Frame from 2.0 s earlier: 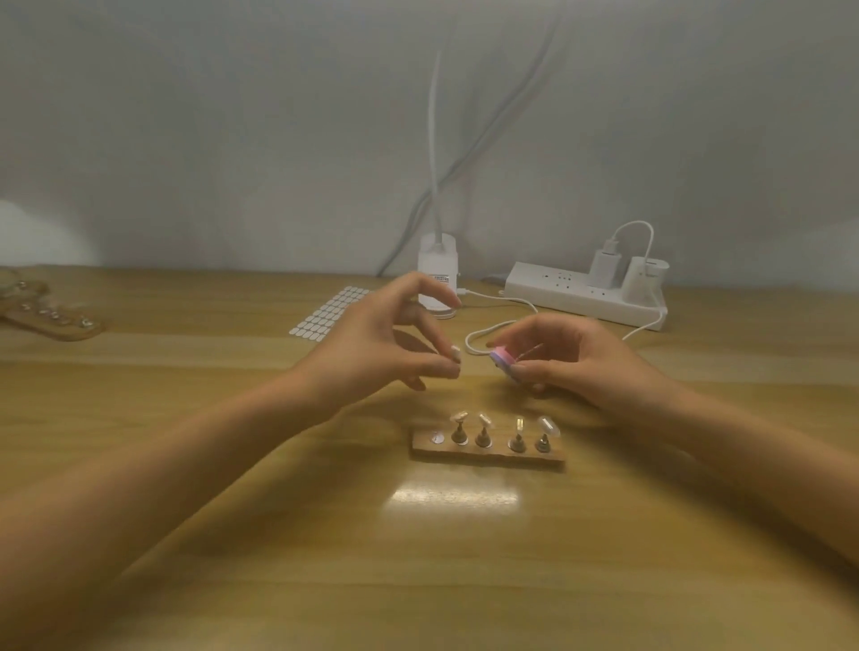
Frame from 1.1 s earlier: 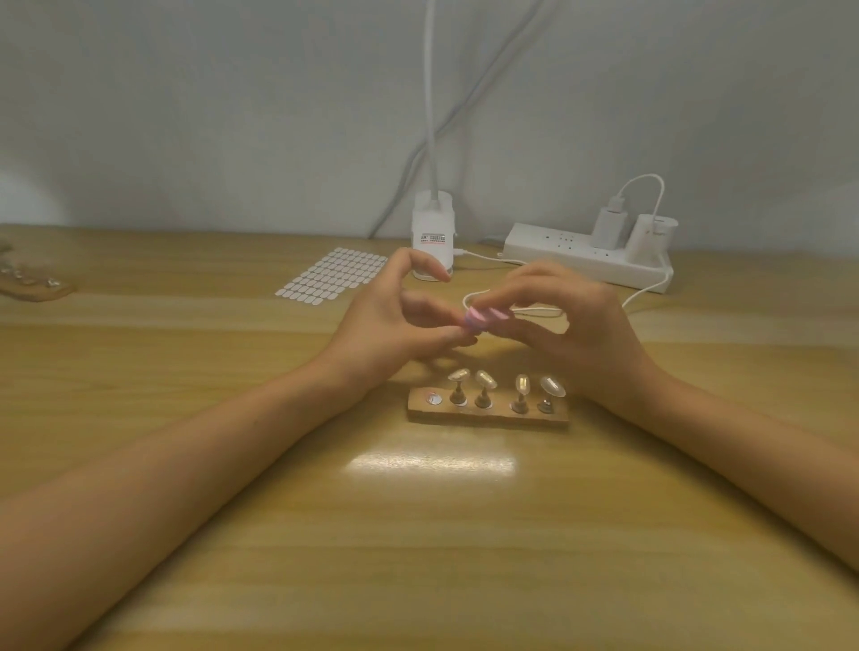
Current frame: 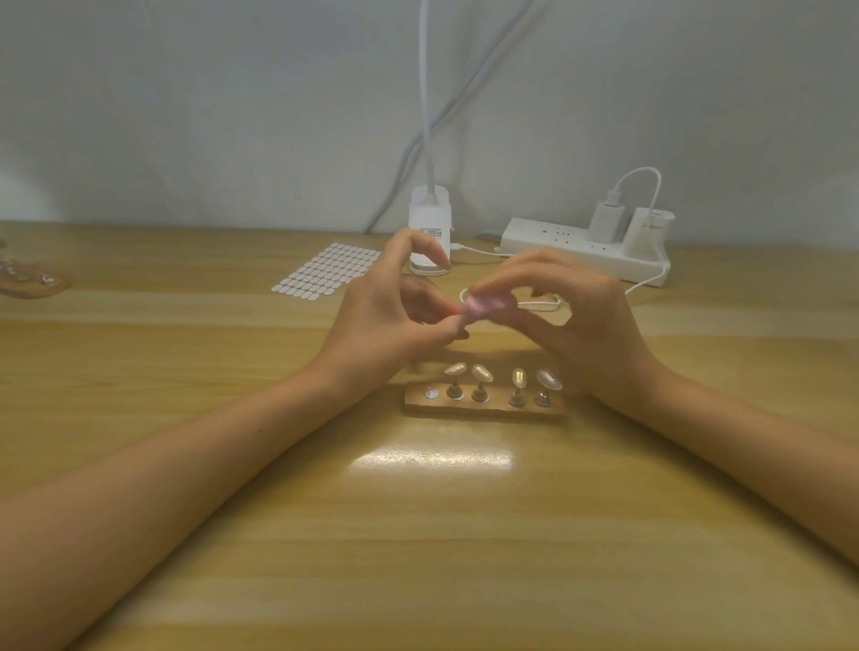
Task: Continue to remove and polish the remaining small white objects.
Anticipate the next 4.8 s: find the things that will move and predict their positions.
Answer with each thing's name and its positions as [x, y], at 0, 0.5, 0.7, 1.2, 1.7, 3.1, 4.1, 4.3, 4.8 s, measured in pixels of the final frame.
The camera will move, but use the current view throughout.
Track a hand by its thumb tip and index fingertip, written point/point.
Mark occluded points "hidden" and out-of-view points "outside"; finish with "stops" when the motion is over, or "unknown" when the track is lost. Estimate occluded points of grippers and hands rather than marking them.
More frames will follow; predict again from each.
pink and purple nail buffer: [487, 305] [480, 319] [480, 320] [491, 297] [482, 319] [486, 298] [470, 330] [476, 318] [474, 319]

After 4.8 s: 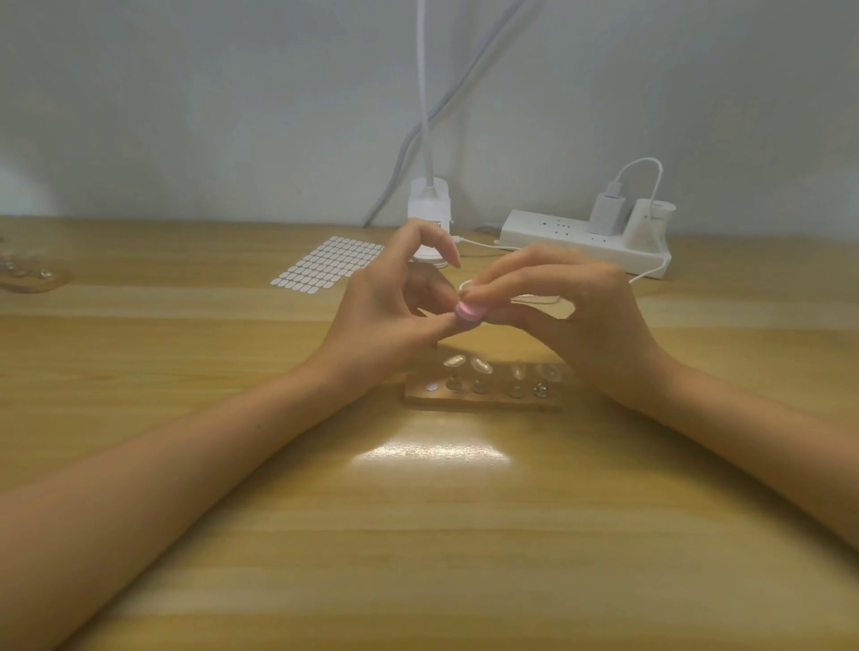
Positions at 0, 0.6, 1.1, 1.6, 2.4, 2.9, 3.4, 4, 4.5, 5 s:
pink and purple nail buffer: [474, 311] [480, 294] [471, 313] [462, 328] [499, 284] [496, 280] [491, 288] [494, 288] [506, 279] [500, 284]
left hand: [483, 316]/[453, 268] [476, 315]/[444, 266] [476, 313]/[446, 268] [477, 317]/[449, 268] [478, 309]/[450, 252] [472, 294]/[445, 247] [476, 305]/[437, 261] [470, 308]/[433, 271] [462, 314]/[439, 272] [463, 315]/[439, 272]
right hand: [479, 310]/[470, 291] [485, 300]/[475, 282] [474, 314]/[467, 294] [471, 327]/[461, 312] [498, 292]/[491, 275] [496, 284]/[493, 260] [487, 288]/[491, 285] [490, 292]/[490, 283] [503, 286]/[496, 266] [498, 292]/[486, 272]

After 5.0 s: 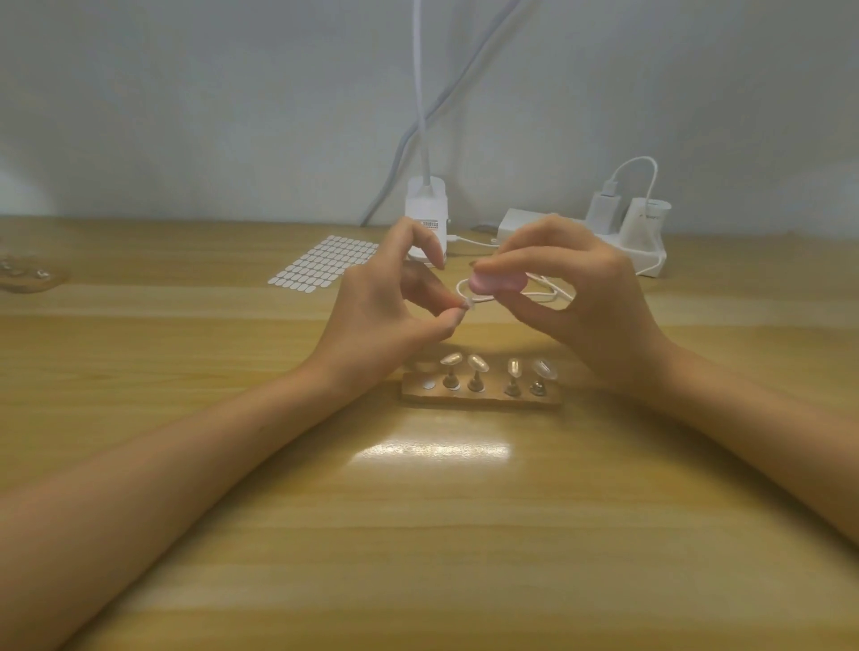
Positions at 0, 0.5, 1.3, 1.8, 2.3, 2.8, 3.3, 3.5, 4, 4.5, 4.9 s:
pink and purple nail buffer: [497, 282] [484, 291] [515, 288] [512, 299] [513, 296] [521, 284] [522, 283] [522, 283] [490, 290] [482, 291] [482, 286]
white nail tip on metal peg: [464, 305] [464, 308] [428, 303] [422, 365] [424, 368] [434, 360] stops
white nail tip on metal peg: [451, 370] [451, 370] [451, 370] [451, 370] [451, 370] [451, 370] [456, 368] [452, 286] [461, 302] stops
left hand: [460, 313]/[436, 270] [468, 308]/[435, 265] [449, 318]/[438, 265] [429, 382]/[457, 323] [435, 396]/[466, 319] [465, 367]/[475, 309] [467, 363]/[493, 303] [468, 294]/[453, 216] [464, 310]/[449, 259] [475, 313]/[450, 236] [469, 309]/[444, 243]
right hand: [494, 290]/[482, 270] [484, 297]/[468, 277] [506, 297]/[498, 273] [505, 307]/[494, 286] [508, 305]/[497, 283] [516, 285]/[511, 266] [518, 285]/[512, 265] [514, 286]/[508, 267] [491, 294]/[482, 268] [479, 295]/[470, 263] [481, 291]/[478, 246]

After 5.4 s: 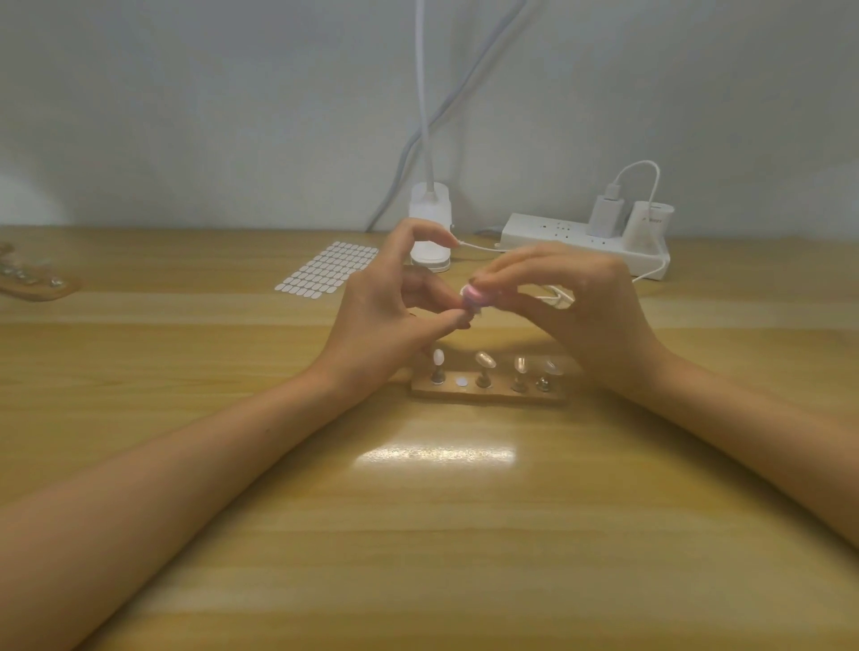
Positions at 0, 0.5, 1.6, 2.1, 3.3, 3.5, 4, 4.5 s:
pink and purple nail buffer: [481, 295] [487, 297] [489, 293] [469, 317] [476, 306] [474, 309] [488, 290] [486, 304]

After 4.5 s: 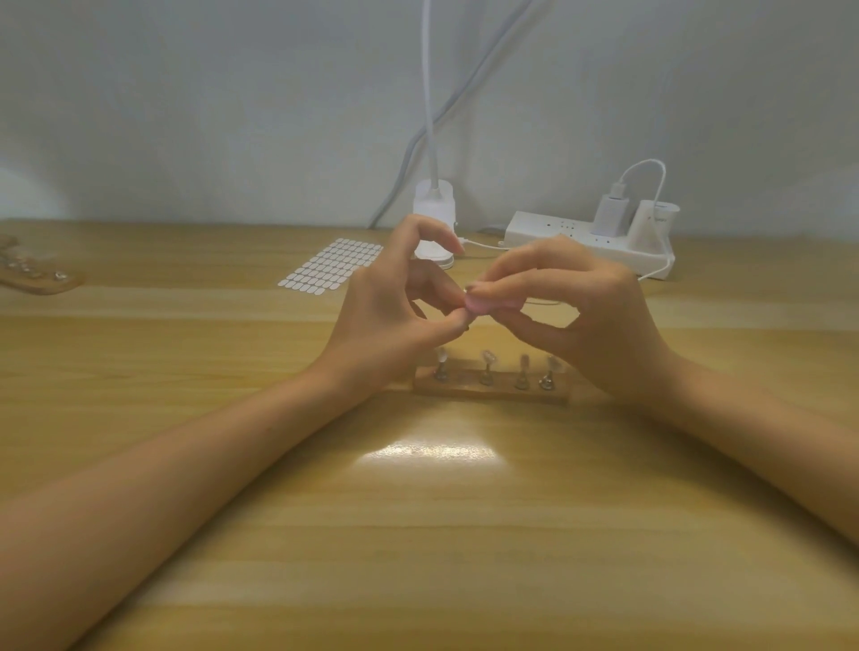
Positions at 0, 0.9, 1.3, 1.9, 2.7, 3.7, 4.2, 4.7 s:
pink and purple nail buffer: [490, 302] [491, 289] [520, 262] [491, 285] [484, 298] [487, 296] [490, 290] [490, 290]
left hand: [478, 305]/[454, 254] [482, 304]/[452, 255] [483, 304]/[460, 262] [481, 312]/[455, 259] [480, 318]/[437, 284] [483, 322]/[434, 288] [479, 321]/[435, 289] [483, 322]/[428, 286]
right hand: [492, 303]/[478, 286] [495, 298]/[481, 282] [516, 269]/[507, 245] [489, 292]/[483, 269] [486, 307]/[479, 288] [489, 307]/[483, 286] [492, 299]/[483, 275] [488, 300]/[481, 279]

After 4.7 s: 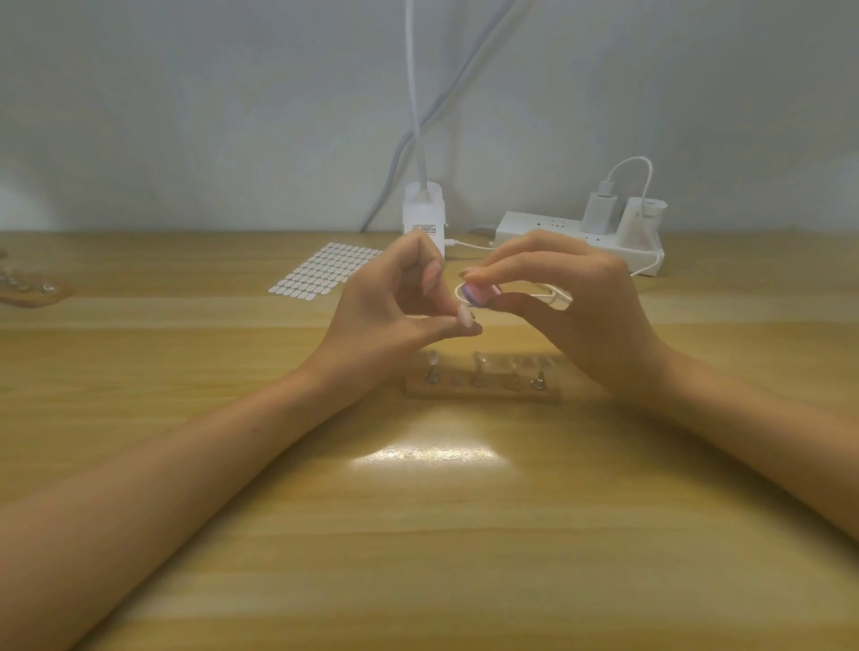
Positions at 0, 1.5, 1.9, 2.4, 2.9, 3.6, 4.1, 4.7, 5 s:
pink and purple nail buffer: [479, 291] [488, 298] [472, 322] [472, 324] [474, 312] [484, 295] [478, 298] [476, 313] [476, 316]
left hand: [474, 324]/[417, 289] [473, 326]/[421, 296] [472, 325]/[417, 295] [471, 330]/[423, 301] [470, 324]/[421, 297] [466, 325]/[419, 299] [468, 321]/[418, 299] [471, 323]/[421, 303] [474, 329]/[424, 307]
right hand: [477, 301]/[470, 281] [492, 305]/[487, 290] [477, 321]/[475, 311] [479, 323]/[473, 311] [476, 316]/[468, 301] [487, 304]/[474, 286] [482, 307]/[471, 290] [482, 316]/[473, 304] [482, 320]/[474, 308]

